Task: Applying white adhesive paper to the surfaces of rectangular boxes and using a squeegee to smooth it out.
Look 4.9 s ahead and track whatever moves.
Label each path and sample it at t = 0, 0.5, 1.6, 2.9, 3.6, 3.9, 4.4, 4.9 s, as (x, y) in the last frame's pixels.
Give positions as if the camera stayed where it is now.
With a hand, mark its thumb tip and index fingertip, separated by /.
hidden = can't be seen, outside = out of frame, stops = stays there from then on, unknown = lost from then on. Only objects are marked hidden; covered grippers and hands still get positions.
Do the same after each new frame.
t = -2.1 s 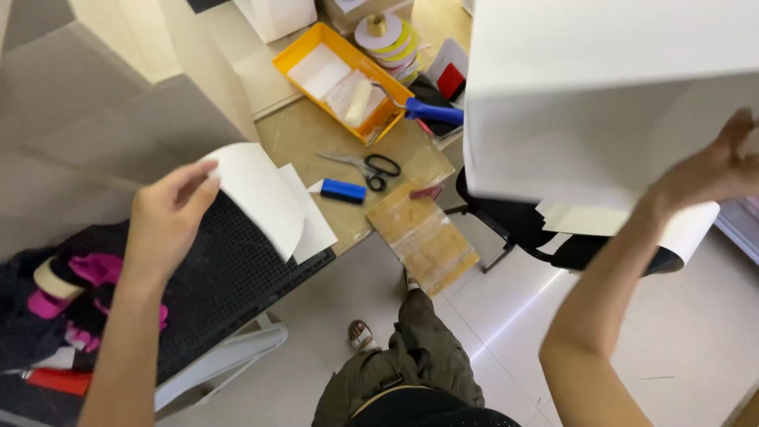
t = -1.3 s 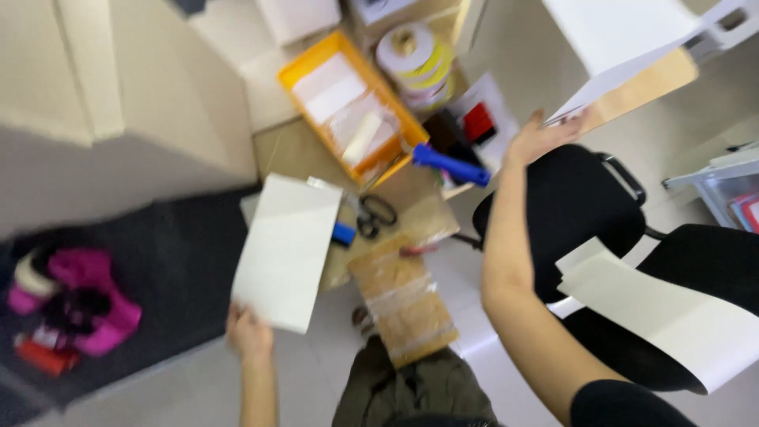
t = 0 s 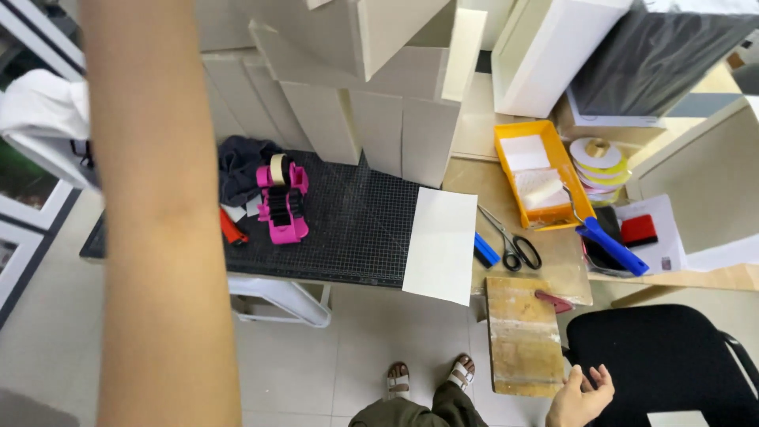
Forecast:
narrow beige cardboard box: hidden hidden (546, 417) (525, 364) stops
blue-handled paint roller: (585, 225) (585, 225) (585, 225) (546, 196) (571, 214) (573, 214) (570, 186) (610, 219)
right hand: (578, 369)/(601, 368) (649, 419)/(668, 413) outside/(629, 404) (546, 212)/(545, 192) (575, 225)/(566, 205) (578, 219)/(567, 204) (577, 210)/(567, 194) (623, 249)/(613, 233)

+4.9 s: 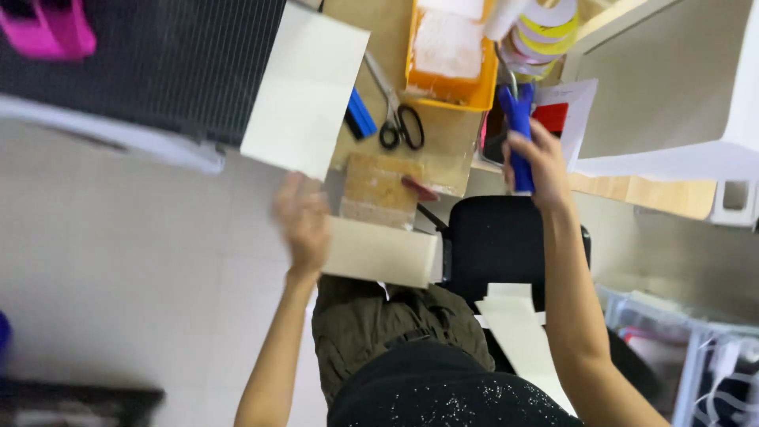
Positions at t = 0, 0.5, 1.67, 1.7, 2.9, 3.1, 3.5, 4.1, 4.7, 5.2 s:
narrow beige cardboard box: (379, 251) (351, 255) (352, 237) (350, 237) (327, 245) (326, 261) (322, 253) (321, 263) (317, 259) (325, 250)
blue-handled paint roller: (515, 95) (485, 309) (507, 312) (506, 313) (312, 358) (277, 351) (404, 329) (453, 318) (439, 324) (333, 355)
left hand: (322, 204)/(309, 189) (364, 272)/(391, 263) (342, 270)/(355, 254) (347, 271)/(359, 253) (363, 263)/(378, 252) (359, 268)/(372, 257) (357, 267)/(372, 257) (347, 276)/(365, 262) (344, 275)/(366, 259) (352, 267)/(374, 252)
right hand: (509, 139)/(510, 115) (515, 297)/(491, 272) (561, 304)/(532, 267) (563, 303)/(535, 268) (367, 300)/(347, 283) (337, 296)/(311, 285) (450, 301)/(425, 288) (481, 294)/(457, 285) (468, 295)/(444, 282) (366, 294)/(344, 275)

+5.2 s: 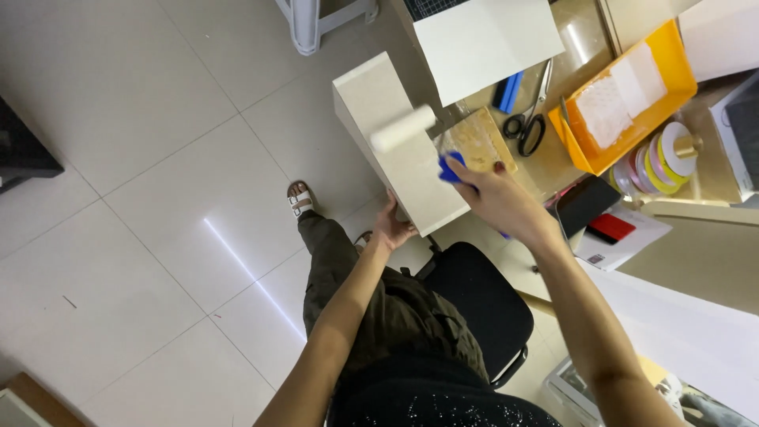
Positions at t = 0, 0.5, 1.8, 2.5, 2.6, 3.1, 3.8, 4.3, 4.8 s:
narrow beige cardboard box: (400, 145) (398, 142) (388, 140) (395, 146) (394, 143) (421, 192) (428, 201) (418, 205) (427, 203)
blue-handled paint roller: (449, 164) (416, 103) (462, 218) (511, 310) (541, 318) (536, 300) (459, 201) (446, 204) (524, 312)
left hand: (389, 187)/(400, 200) (388, 188)/(400, 198) (387, 193)/(396, 203) (337, 148)/(353, 155) (326, 130)/(341, 132) (389, 188)/(375, 124) (403, 209)/(389, 158) (402, 203)/(384, 154) (401, 199)/(387, 151)
right hand: (448, 181)/(437, 155) (430, 146)/(420, 117) (455, 246)/(442, 219) (521, 345)/(522, 308) (554, 356)/(561, 320) (559, 348)/(560, 305) (476, 241)/(464, 217) (465, 243)/(457, 214) (543, 344)/(534, 306)

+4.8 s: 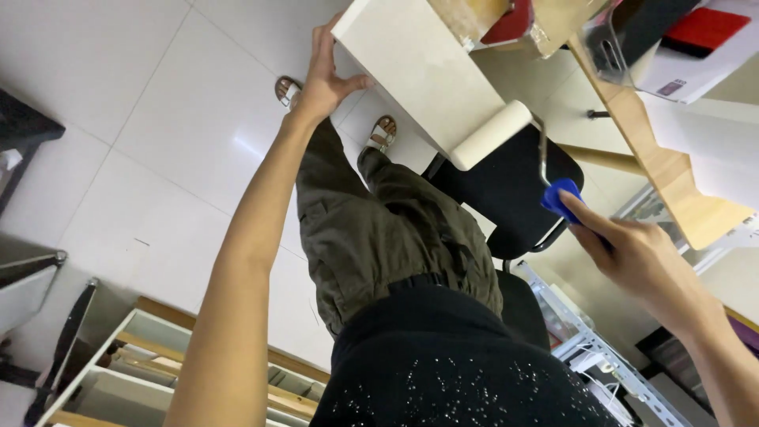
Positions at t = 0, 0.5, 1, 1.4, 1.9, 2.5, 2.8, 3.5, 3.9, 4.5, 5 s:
narrow beige cardboard box: (425, 74) (427, 73) (425, 66) (430, 77) (430, 72) (437, 75) (440, 81) (464, 96) stops
blue-handled paint roller: (557, 193) (496, 81) (570, 176) (556, 199) (489, 127) outside outside outside stops
left hand: (379, 81)/(344, 13) (379, 82)/(346, 18) (382, 78)/(349, 19) (379, 79)/(347, 23) (379, 85)/(346, 24) (369, 77)/(354, 19) (353, 68)/outside (318, 116)/(319, 103) (429, 264)/(434, 257) (455, 313)/(453, 299) (455, 303)/(449, 289)
right hand: (577, 235)/(566, 190) (513, 114)/(496, 70) (582, 209)/(579, 174) (571, 232)/(568, 190) (510, 170)/(497, 130) (682, 29)/outside outside (487, 330)/(517, 360) (476, 322)/(504, 338) (482, 328)/(503, 337) (485, 329)/(506, 337)

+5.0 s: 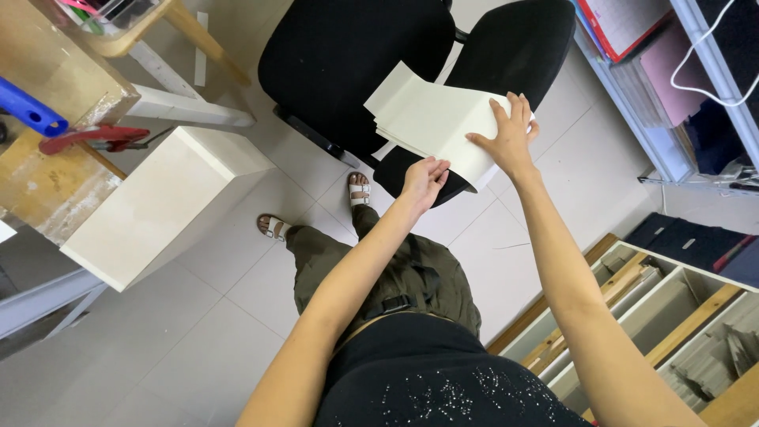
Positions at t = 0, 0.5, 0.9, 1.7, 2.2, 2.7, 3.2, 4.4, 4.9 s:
long white paper sheet: (451, 122) (464, 116) (438, 134) (220, 264) (84, 311) (182, 202) (170, 194) (185, 196) (188, 197)
left hand: (438, 161)/(432, 158) (425, 135)/(424, 134) (382, 109)/(374, 100) (38, 364)/(57, 360) outside (58, 323)/(59, 336) (98, 295)/(101, 308) (128, 286)/(137, 297) (124, 289)/(133, 303)
right hand: (467, 135)/(490, 103) (488, 115)/(511, 90) (483, 131)/(489, 118) (239, 238)/(236, 236) (150, 263)/(142, 259) (184, 132)/(187, 133) (126, 125)/(129, 125) (217, 185)/(238, 180) (224, 186)/(243, 180)

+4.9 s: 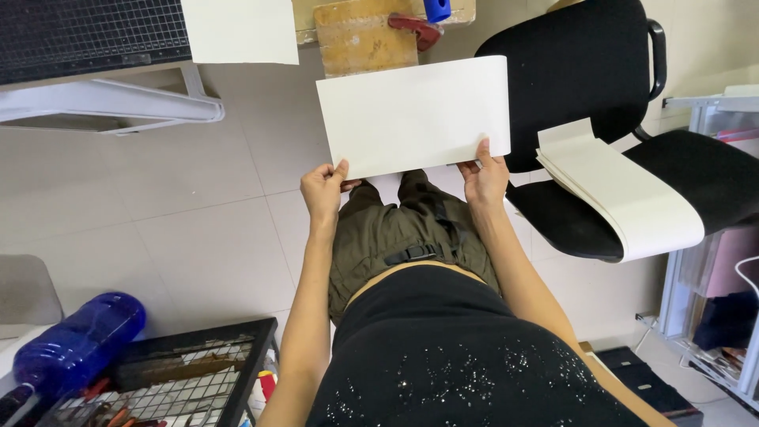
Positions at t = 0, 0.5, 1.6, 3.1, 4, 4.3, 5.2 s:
short white paper sheet: (241, 30) (241, 30) (241, 30) (241, 30) hidden hidden outside
narrow beige cardboard box: (448, 107) (448, 107) (448, 107) (413, 124) (406, 101) stops
long white paper sheet: (415, 116) (415, 113) (415, 129) (415, 122) (404, 97) (404, 92) (407, 90)
left hand: (347, 162)/(346, 178) (348, 160)/(333, 164) (373, 163)/(351, 124) (336, 133)/(329, 140) (329, 110)/(341, 94) stops
right hand: (487, 136)/(487, 138) (486, 137)/(487, 145) (407, 170)/(423, 127) (317, 111)/(303, 78) unknown

